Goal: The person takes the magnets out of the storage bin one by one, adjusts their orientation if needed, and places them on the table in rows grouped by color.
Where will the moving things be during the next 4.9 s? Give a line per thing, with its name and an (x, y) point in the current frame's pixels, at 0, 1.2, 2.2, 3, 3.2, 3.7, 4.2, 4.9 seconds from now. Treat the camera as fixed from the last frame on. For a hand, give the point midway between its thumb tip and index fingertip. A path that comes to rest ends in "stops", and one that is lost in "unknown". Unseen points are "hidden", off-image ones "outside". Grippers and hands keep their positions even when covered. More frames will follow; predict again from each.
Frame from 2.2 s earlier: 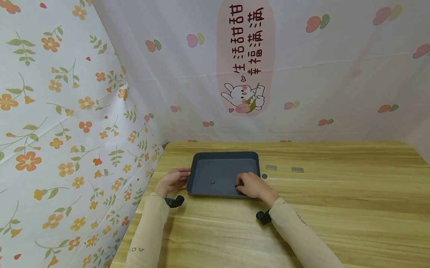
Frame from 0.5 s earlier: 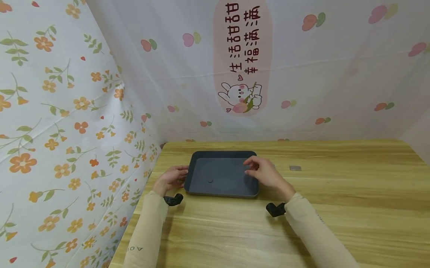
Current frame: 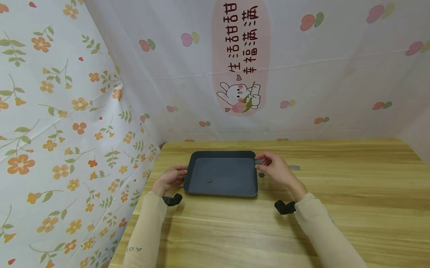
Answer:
small round gray magnet: (258, 162) (274, 169) (273, 173) stops
right hand: (258, 163) (274, 169) (274, 174) stops

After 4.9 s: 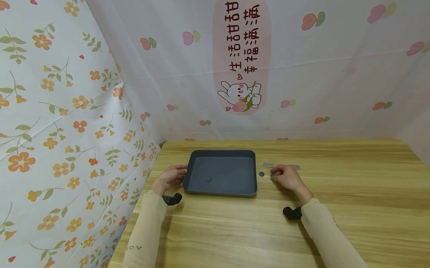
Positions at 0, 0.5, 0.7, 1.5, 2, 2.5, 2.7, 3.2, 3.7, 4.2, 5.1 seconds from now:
right hand: (274, 175) (272, 171) (269, 166) (243, 168) (226, 175) (217, 176) (214, 178) (210, 180) (210, 180) stops

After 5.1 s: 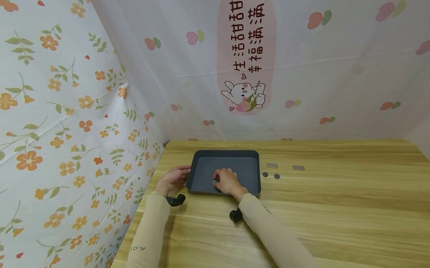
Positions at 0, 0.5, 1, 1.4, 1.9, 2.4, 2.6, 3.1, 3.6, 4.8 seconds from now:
small round gray magnet: (214, 182) (214, 181) (214, 181) (214, 179) (215, 175) (216, 173) (217, 173) (218, 172) (221, 172) (229, 166)
right hand: (215, 184) (215, 184) (215, 184) (215, 182) (216, 176) (217, 174) (217, 174) (219, 174) (222, 173) (230, 168)

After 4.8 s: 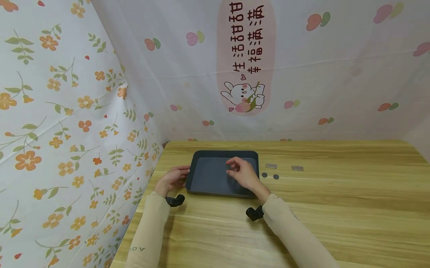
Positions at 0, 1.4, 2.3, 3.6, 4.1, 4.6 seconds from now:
small round gray magnet: (228, 167) (246, 164) (260, 162) (286, 165) (293, 166) (298, 172)
right hand: (229, 169) (246, 166) (260, 164) (286, 165) (294, 166) (299, 171)

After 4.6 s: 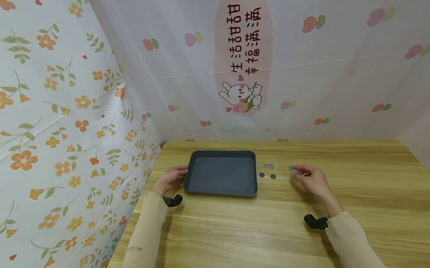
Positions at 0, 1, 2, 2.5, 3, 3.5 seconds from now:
right hand: (296, 171) (296, 177) stops

